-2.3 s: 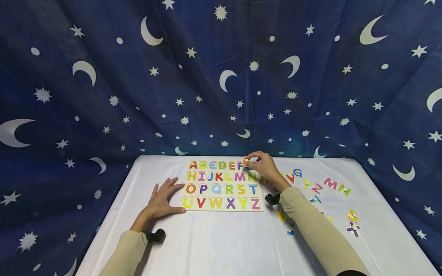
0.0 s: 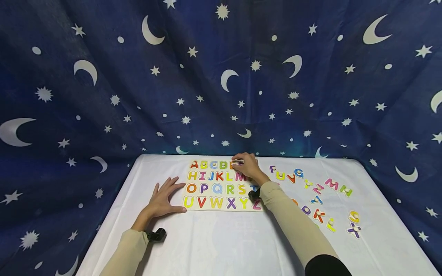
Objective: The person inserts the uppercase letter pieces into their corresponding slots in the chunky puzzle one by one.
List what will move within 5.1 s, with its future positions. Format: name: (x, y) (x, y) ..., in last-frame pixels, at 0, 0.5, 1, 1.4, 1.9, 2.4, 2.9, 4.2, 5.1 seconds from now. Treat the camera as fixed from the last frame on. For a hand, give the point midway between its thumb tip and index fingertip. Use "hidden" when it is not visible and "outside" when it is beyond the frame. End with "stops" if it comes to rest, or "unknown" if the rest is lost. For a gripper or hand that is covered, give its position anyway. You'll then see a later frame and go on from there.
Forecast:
purple letter F piece: (273, 169) (273, 169) (273, 169) (273, 169) (273, 169) (273, 169) (273, 168) (273, 168) (279, 151)
right hand: (233, 163) (243, 159) (261, 159) (271, 164) (277, 164) (277, 165) (274, 167) (276, 168) (282, 150)

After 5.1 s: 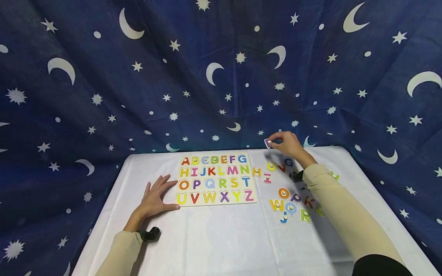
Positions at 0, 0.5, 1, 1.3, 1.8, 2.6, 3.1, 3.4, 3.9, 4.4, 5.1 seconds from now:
purple letter F piece: (268, 143) (253, 143) (237, 150) (234, 154) (231, 158) stops
right hand: (271, 142) (256, 143) (239, 150) (236, 154) (233, 158) (233, 159) (233, 159) (233, 159) (246, 154) (269, 152) (288, 160)

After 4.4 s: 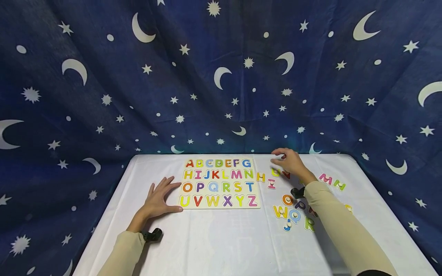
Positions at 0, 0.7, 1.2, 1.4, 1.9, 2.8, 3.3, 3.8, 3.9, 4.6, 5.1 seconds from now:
blue letter G piece: (293, 169) (293, 169) (293, 168) (293, 168) (293, 168) (281, 162) (265, 159) (249, 160) (248, 160) stops
right hand: (274, 157) (293, 166) (295, 169) (295, 169) (295, 169) (283, 161) (266, 159) (251, 159) (250, 159) (247, 162) (247, 162)

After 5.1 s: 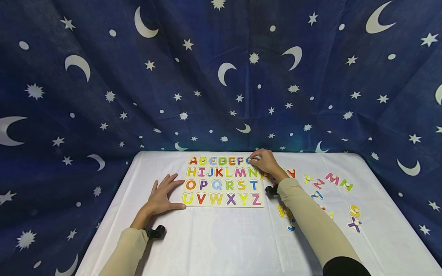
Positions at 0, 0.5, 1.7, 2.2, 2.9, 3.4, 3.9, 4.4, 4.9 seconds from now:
right hand: (251, 160) (251, 160) (252, 159) (260, 158) (267, 164) (269, 171) (267, 176) stops

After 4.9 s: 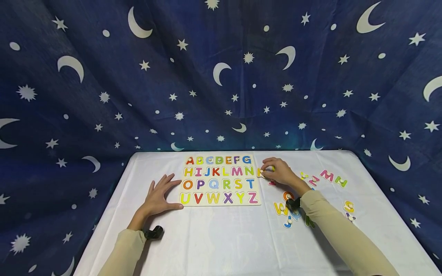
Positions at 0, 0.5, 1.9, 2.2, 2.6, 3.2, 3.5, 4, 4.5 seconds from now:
yellow letter H piece: (261, 172) (250, 165) (188, 170) stops
right hand: (263, 173) (252, 166) (191, 170) (189, 171) (189, 172) (187, 171) (191, 167) (220, 164) (250, 167)

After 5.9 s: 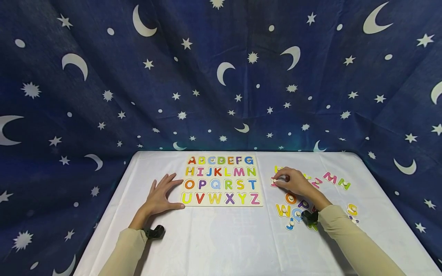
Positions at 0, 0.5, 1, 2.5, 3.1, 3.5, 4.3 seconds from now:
pink letter I piece: (275, 182) (273, 180) (257, 170) (201, 171) stops
right hand: (277, 182) (276, 181) (259, 171) (203, 168) (200, 171) stops

